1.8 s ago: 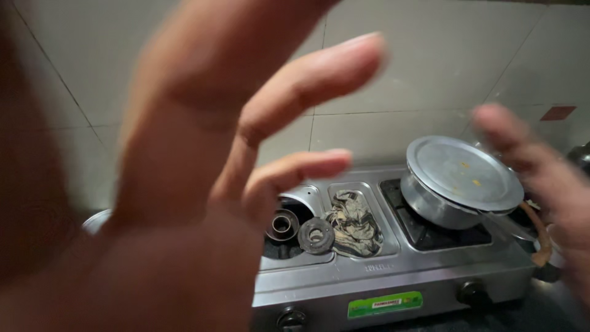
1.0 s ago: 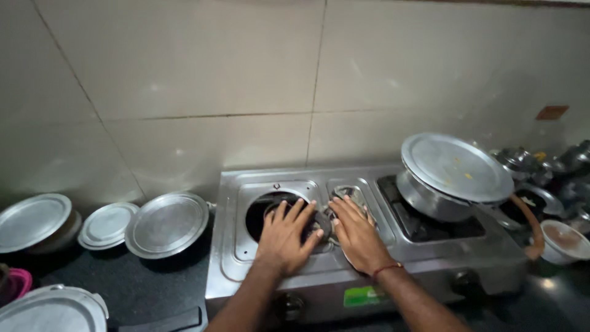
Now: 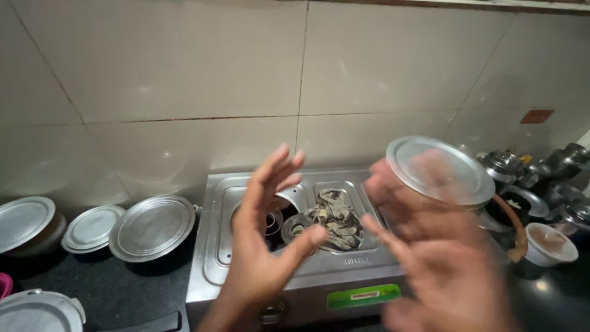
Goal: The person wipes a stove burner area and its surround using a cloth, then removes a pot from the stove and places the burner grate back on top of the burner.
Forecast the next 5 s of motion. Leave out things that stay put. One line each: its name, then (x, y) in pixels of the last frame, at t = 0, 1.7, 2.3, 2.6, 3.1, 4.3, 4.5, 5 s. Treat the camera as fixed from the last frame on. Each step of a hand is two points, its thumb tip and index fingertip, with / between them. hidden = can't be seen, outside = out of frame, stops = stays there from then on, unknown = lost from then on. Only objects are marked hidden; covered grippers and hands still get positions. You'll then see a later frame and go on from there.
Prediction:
left hand: (325, 242)/(282, 153) (276, 60)/outside (282, 82)/(250, 44) (272, 115)/(238, 74) (254, 247)/(216, 190) (270, 157)/(213, 65) (295, 194)/(265, 156) (297, 200)/(279, 173)
right hand: (390, 284)/(420, 166) (372, 146)/(392, 103) (330, 168)/(343, 136) (331, 174)/(345, 143) (341, 181)/(357, 150) (343, 134)/(366, 54) (295, 190)/(300, 159) (309, 194)/(310, 182)

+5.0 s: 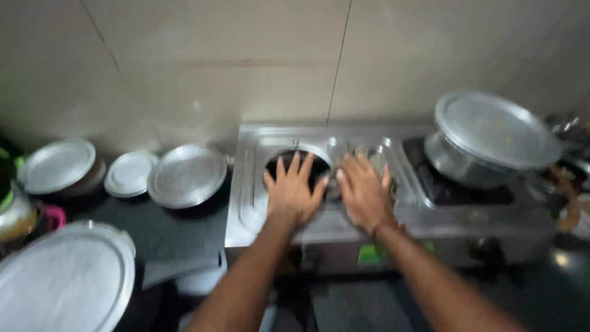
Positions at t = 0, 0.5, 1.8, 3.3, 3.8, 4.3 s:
crumpled grey-beige cloth: (369, 168) (369, 168) (357, 188) (361, 171) (358, 175) (348, 178)
left hand: (327, 181)/(310, 152) (319, 197)/(304, 166) (293, 193)/(294, 185) (321, 191)/(317, 195) (336, 197)/(327, 185) (352, 238)/(344, 224)
right hand: (340, 176)/(341, 164) (336, 191)/(334, 174) (350, 189)/(353, 182) (342, 185)/(336, 165) (338, 188)/(331, 172) (350, 217)/(347, 193)

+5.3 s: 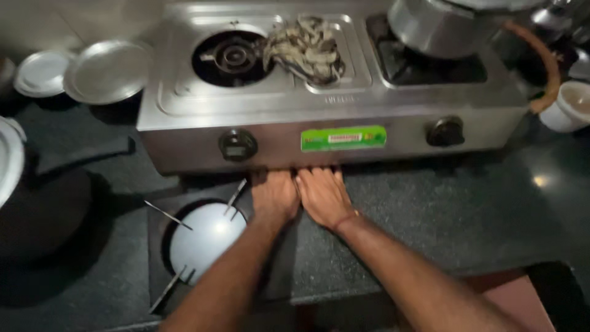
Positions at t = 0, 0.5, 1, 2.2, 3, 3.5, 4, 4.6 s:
round dark metal burner head: hidden hidden hidden (233, 159) (256, 79) (242, 74) (245, 75) (259, 82)
crumpled grey-beige cloth: (302, 50) (302, 50) (302, 50) (302, 50) (306, 64) (288, 76) (300, 62) (299, 70)
left hand: (296, 180)/(287, 167) (289, 167)/(281, 162) (287, 197)/(276, 193) (209, 143)/(238, 146) (231, 53)/(256, 55) (260, 77)/(252, 49) (224, 58)/(248, 51) (245, 53)/(266, 53)
right hand: (300, 183)/(301, 175) (297, 194)/(303, 199) (298, 200)/(297, 196) (285, 140)/(281, 122) (306, 88)/(310, 68) (282, 38)/(280, 45) (266, 98)/(263, 73) (263, 94)/(265, 62)

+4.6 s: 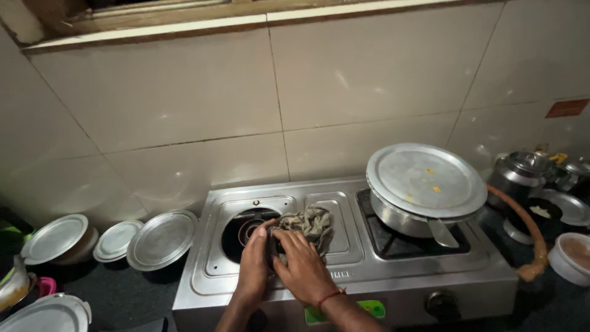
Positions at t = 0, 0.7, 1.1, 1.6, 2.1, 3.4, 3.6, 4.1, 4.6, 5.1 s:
round dark metal burner head: (271, 247) (276, 245) (273, 250) (257, 252) (266, 248) (274, 253) (274, 253) (266, 250) (261, 250) (263, 245)
crumpled grey-beige cloth: (304, 230) (305, 228) (303, 232) (295, 233) (304, 230) (303, 228) (304, 227) (302, 231) (313, 240) (310, 236)
left hand: (259, 230)/(277, 222) (263, 230)/(274, 227) (260, 231)/(272, 230) (245, 239)/(257, 232) (250, 233)/(274, 235) (261, 234)/(269, 227) (263, 234)/(272, 227) (256, 232)/(273, 237) (239, 234)/(275, 237) (248, 234)/(273, 245)
right hand: (274, 259)/(276, 231) (279, 256)/(277, 230) (277, 260)/(269, 236) (265, 262)/(262, 235) (273, 263)/(265, 238) (282, 257)/(279, 248) (279, 255)/(279, 251) (268, 252)/(272, 251) (332, 203)/(318, 207) (281, 250)/(269, 236)

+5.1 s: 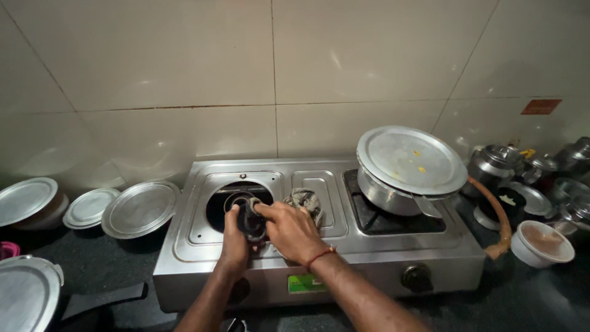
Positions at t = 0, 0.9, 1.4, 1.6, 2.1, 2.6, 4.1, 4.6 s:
round dark metal burner head: (249, 219) (250, 223) (250, 222) (250, 221) (250, 223) (248, 220) (206, 222) (238, 204)
crumpled grey-beige cloth: (299, 210) (297, 215) (302, 216) (303, 213) (296, 215) (297, 213) (285, 222) (287, 221)
left hand: (234, 207)/(260, 219) (237, 207)/(260, 212) (235, 208)/(257, 218) (235, 207)/(258, 216) (231, 208)/(257, 214) (230, 207)/(255, 212) (192, 211)/(200, 204) (254, 210)/(228, 187)
right hand: (270, 221)/(258, 208) (261, 228)/(253, 224) (262, 213)/(257, 205) (268, 219)/(264, 209) (264, 241)/(263, 233) (259, 241)/(251, 234) (286, 218)/(280, 210) (286, 219)/(281, 212)

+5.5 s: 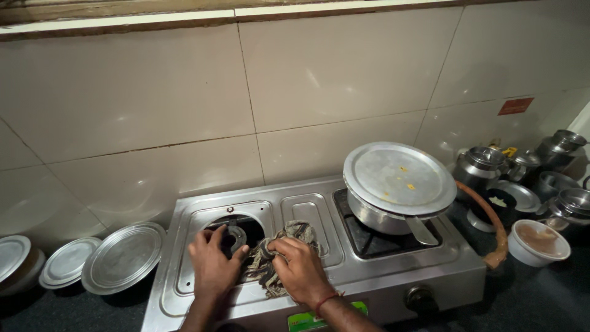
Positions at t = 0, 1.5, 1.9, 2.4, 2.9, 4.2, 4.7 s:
crumpled grey-beige cloth: (283, 255) (278, 256) (287, 256) (286, 253) (282, 266) (285, 218) (282, 224)
left hand: (246, 248)/(222, 227) (224, 260)/(221, 221) (239, 252)/(227, 227) (231, 249)/(221, 232) (230, 251)/(220, 233) (224, 248)/(209, 232) (238, 256)/(233, 230)
right hand: (279, 256)/(272, 249) (275, 255)/(270, 244) (269, 258)/(270, 239) (263, 268)/(264, 249) (297, 279)/(289, 257) (275, 236)/(274, 226) (274, 244)/(271, 239)

